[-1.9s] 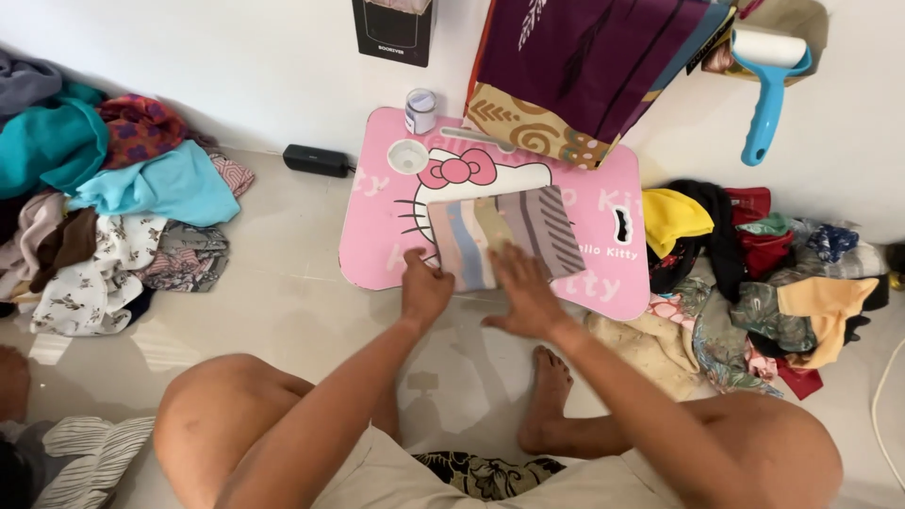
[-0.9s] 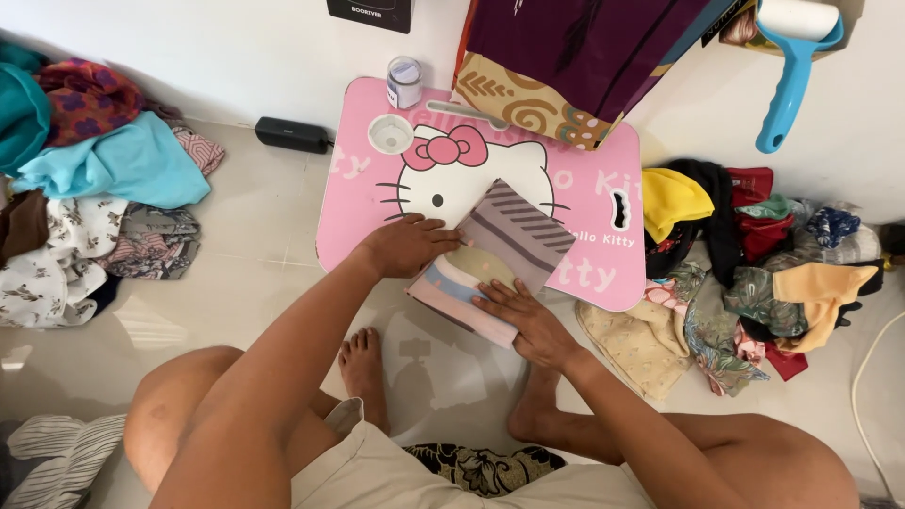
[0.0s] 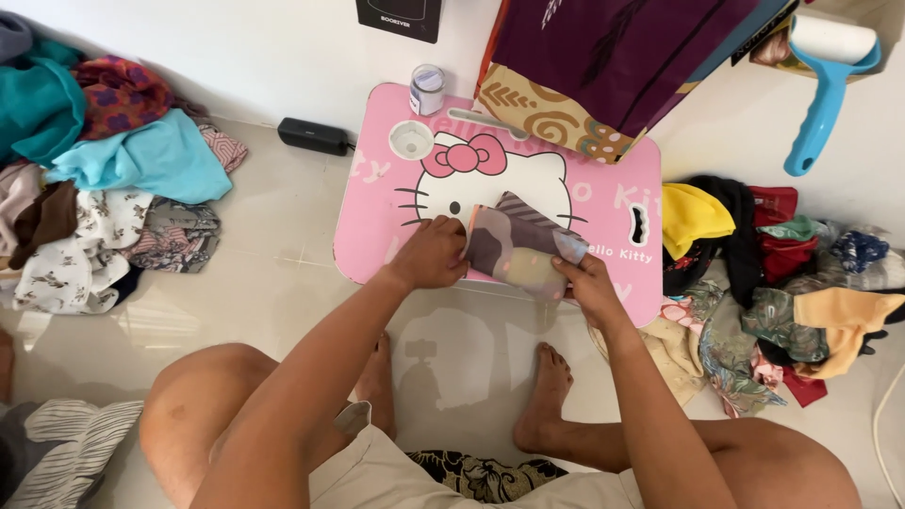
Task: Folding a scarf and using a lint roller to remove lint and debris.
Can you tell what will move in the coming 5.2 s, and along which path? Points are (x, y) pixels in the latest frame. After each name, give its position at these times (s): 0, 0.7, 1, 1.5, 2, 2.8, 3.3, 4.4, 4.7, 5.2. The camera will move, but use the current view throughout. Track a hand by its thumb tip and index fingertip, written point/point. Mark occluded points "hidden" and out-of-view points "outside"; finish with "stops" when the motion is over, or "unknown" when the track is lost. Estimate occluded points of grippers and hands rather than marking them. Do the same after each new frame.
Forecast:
patterned mauve and beige scarf: (523, 250) (541, 259) (538, 257) (534, 254) (524, 244) (511, 241) (515, 243) (507, 242) (508, 244) (509, 250)
left hand: (464, 271)/(451, 264) (490, 285)/(474, 277) (496, 261)/(484, 245) (484, 268)/(479, 244) (477, 256)/(470, 235) (476, 263)/(466, 221) (474, 257)/(460, 226) (464, 251)/(452, 225) (473, 233)/(454, 217) (461, 225)/(463, 216)
right hand: (556, 261)/(555, 258) (576, 262)/(574, 260) (576, 259)/(574, 258) (571, 251)/(577, 247) (561, 240)/(570, 229) (540, 245)/(567, 221) (546, 245)/(572, 220) (546, 235)/(567, 198) (545, 237)/(538, 215) (546, 248)/(548, 231)

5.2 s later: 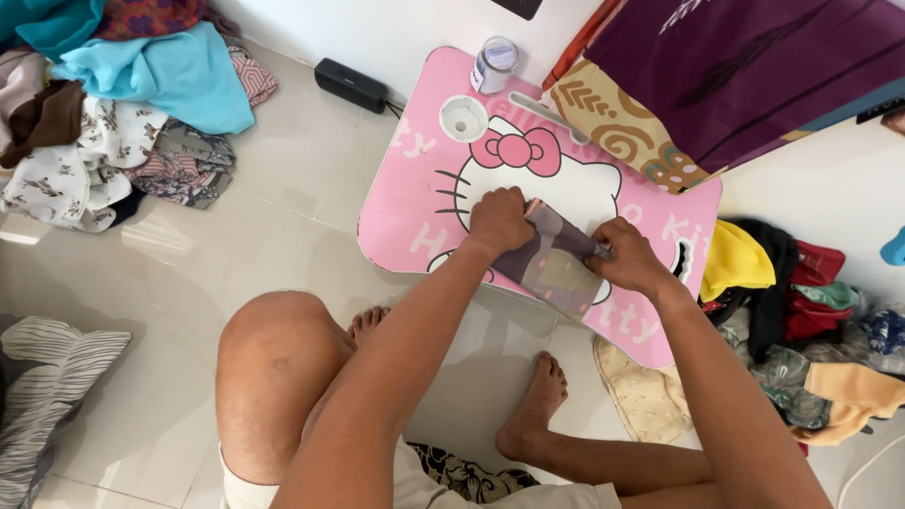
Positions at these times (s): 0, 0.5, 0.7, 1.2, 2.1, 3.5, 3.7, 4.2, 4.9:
patterned mauve and beige scarf: (553, 259) (601, 216) (570, 233) (564, 230) (561, 241) (511, 219) (515, 220) (509, 235) (488, 210)
blue lint roller: (895, 247) (895, 247) (895, 247) (895, 247) (895, 247) outside (684, 235) (517, 208) (559, 209)
left hand: (513, 222)/(516, 212) (546, 204)/(561, 184) (503, 227)/(517, 222) (510, 256)/(520, 234) (501, 246)/(508, 226) (571, 301)/(575, 252) (577, 308)/(581, 258) (572, 313)/(578, 266) (558, 282)/(550, 235)
right hand: (590, 264)/(595, 247) (629, 245)/(639, 229) (591, 296)/(601, 270) (580, 284)/(580, 256) (668, 295)/(661, 267) outside (685, 250)/(690, 213) (543, 220)/(533, 198) (582, 220)/(570, 193)

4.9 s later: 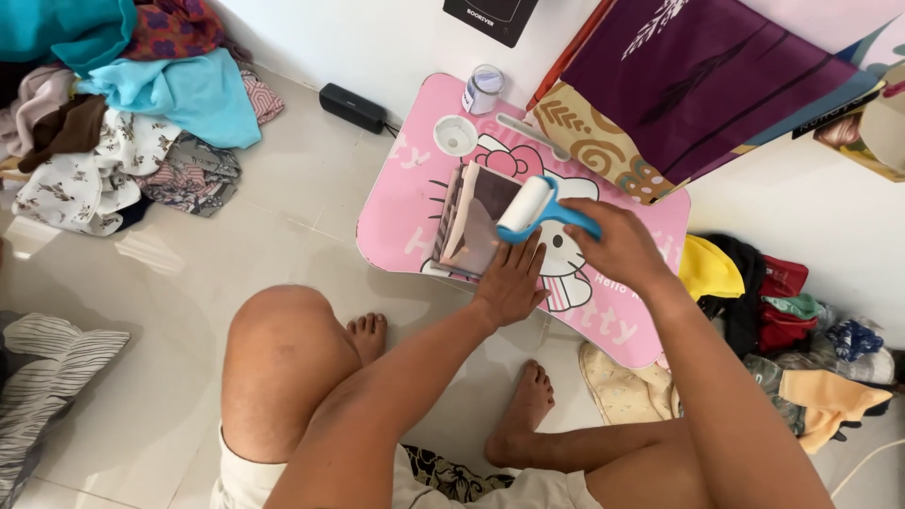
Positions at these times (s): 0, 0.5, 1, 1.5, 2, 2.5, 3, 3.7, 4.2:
patterned mauve and beige scarf: (482, 222) (470, 237) (485, 214) (475, 220) (493, 226) (494, 227) (488, 230) (479, 230) (475, 231)
blue lint roller: (546, 212) (477, 197) (490, 234) (532, 186) (519, 165) (557, 234) (502, 183) (483, 203) (475, 186)
left hand: (548, 291)/(541, 246) (545, 290)/(531, 246) (536, 301)/(530, 261) (512, 286)/(499, 240) (499, 270)/(484, 228) (483, 253)/(455, 222) (479, 254)/(442, 222) (493, 262)/(438, 222) (494, 262)/(439, 222)
right hand: (569, 229)/(559, 205) (502, 212)/(488, 190) (514, 250)/(502, 230) (551, 208)/(547, 183) (538, 183)/(538, 162) (573, 254)/(571, 232) (518, 204)/(518, 186) (499, 226)/(497, 208) (489, 209)/(488, 190)

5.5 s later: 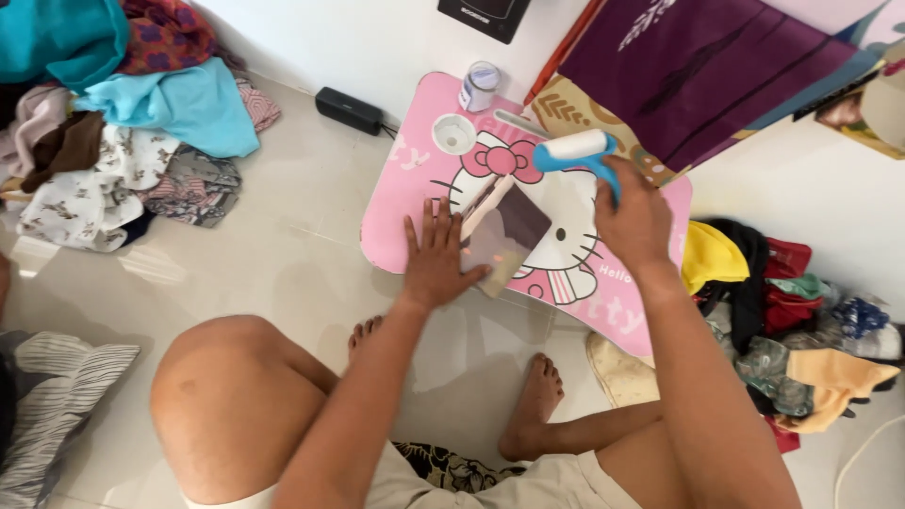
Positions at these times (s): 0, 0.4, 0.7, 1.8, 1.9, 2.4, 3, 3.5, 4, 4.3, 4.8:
patterned mauve and beige scarf: (501, 232) (488, 235) (479, 235) (478, 242) (479, 240) (492, 232) (482, 235) (489, 228) (493, 232) stops
blue lint roller: (585, 158) (580, 188) (484, 248) (474, 204) (502, 188) (520, 247) (497, 196) (529, 242) (523, 198) (530, 243) (545, 256)
left hand: (488, 269)/(456, 217) (566, 286)/(558, 236) (555, 278)/(549, 242) (560, 282)/(558, 260) (545, 276)/(539, 237) (470, 248)/(451, 214) (468, 250)/(447, 215) (469, 249)/(444, 215) (471, 250)/(446, 216) stops
right hand: (602, 186)/(602, 159) (604, 216)/(596, 188) (505, 261)/(498, 242) (496, 231)/(489, 204) (525, 215)/(522, 188) (535, 268)/(535, 250) (512, 216)/(512, 201) (545, 260)/(547, 242) (538, 216)/(538, 200) (558, 254)/(544, 237) (571, 268)/(555, 254)

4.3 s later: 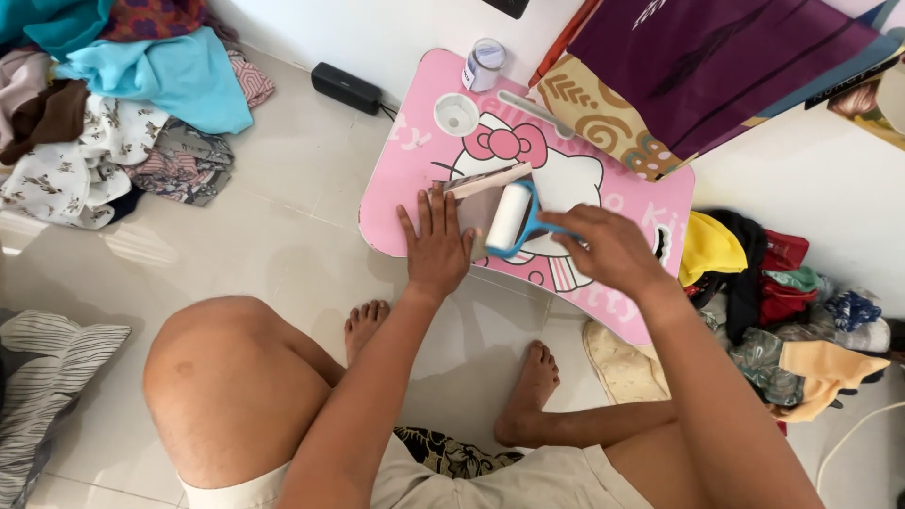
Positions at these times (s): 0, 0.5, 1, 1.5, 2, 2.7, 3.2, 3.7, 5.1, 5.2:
patterned mauve and beige scarf: (488, 212) (491, 213) (496, 212) (491, 211) (492, 211) (487, 216) (497, 208) (499, 212) (529, 218) (529, 220)
blue lint roller: (529, 222) (544, 235) (567, 237) (522, 193) (518, 171) (499, 186) (585, 176) (533, 194) (565, 180) (562, 203)
left hand: (470, 229)/(448, 194) (471, 228)/(448, 194) (473, 230)/(448, 196) (472, 232)/(441, 199) (474, 231)/(443, 199) (475, 232)/(444, 200) (484, 234)/(452, 196) (489, 242)/(457, 200) (530, 298)/(523, 249) (528, 299)/(522, 248)
right hand: (557, 233)/(544, 215) (570, 247)/(555, 233) (593, 251)/(577, 233) (538, 214)/(538, 196) (532, 187)/(532, 171) (517, 205)/(517, 187) (599, 202)/(601, 179) (545, 214)/(547, 198) (576, 204)/(579, 189) (574, 227)/(574, 212)

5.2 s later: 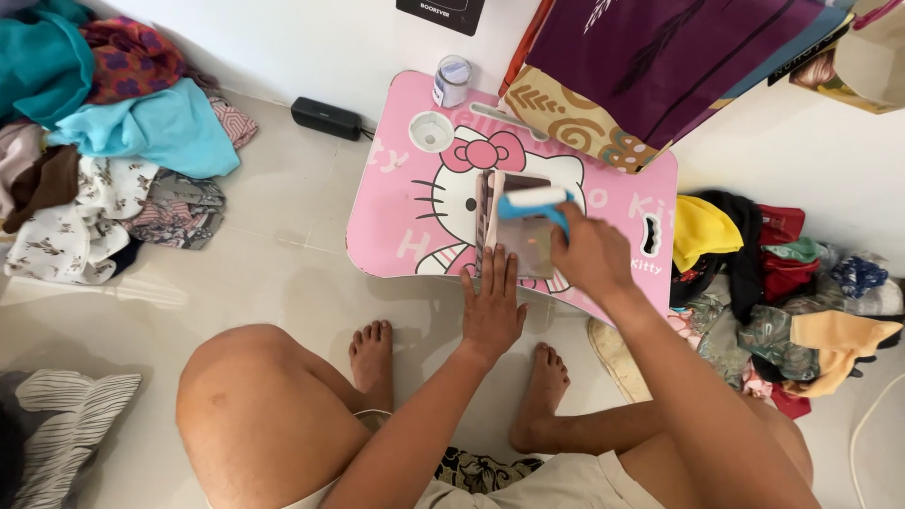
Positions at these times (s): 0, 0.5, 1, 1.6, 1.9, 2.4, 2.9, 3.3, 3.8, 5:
patterned mauve and beige scarf: (515, 228) (499, 228) (514, 228) (516, 227) (514, 227) (503, 231) (509, 229) (515, 233) (508, 235) (578, 254)
blue lint roller: (543, 208) (504, 193) (545, 182) (534, 187) (542, 194) (509, 202) (513, 178) (733, 125) (866, 104) (875, 115)
left hand: (524, 305)/(511, 256) (519, 308)/(511, 257) (514, 311)/(510, 258) (511, 311)/(509, 257) (510, 309)/(509, 257) (507, 305)/(511, 261) (506, 303)/(513, 261) (518, 295)/(537, 255) (495, 289)/(523, 254) (538, 219)/(543, 215)
right hand: (556, 230)/(556, 215) (519, 214)/(519, 200) (556, 207)/(559, 191) (543, 209)/(545, 195) (554, 218)/(554, 200) (521, 223)/(521, 208) (524, 200)/(526, 181) (738, 177)/(769, 138) (853, 138)/(892, 114) (640, 213)/(616, 192)

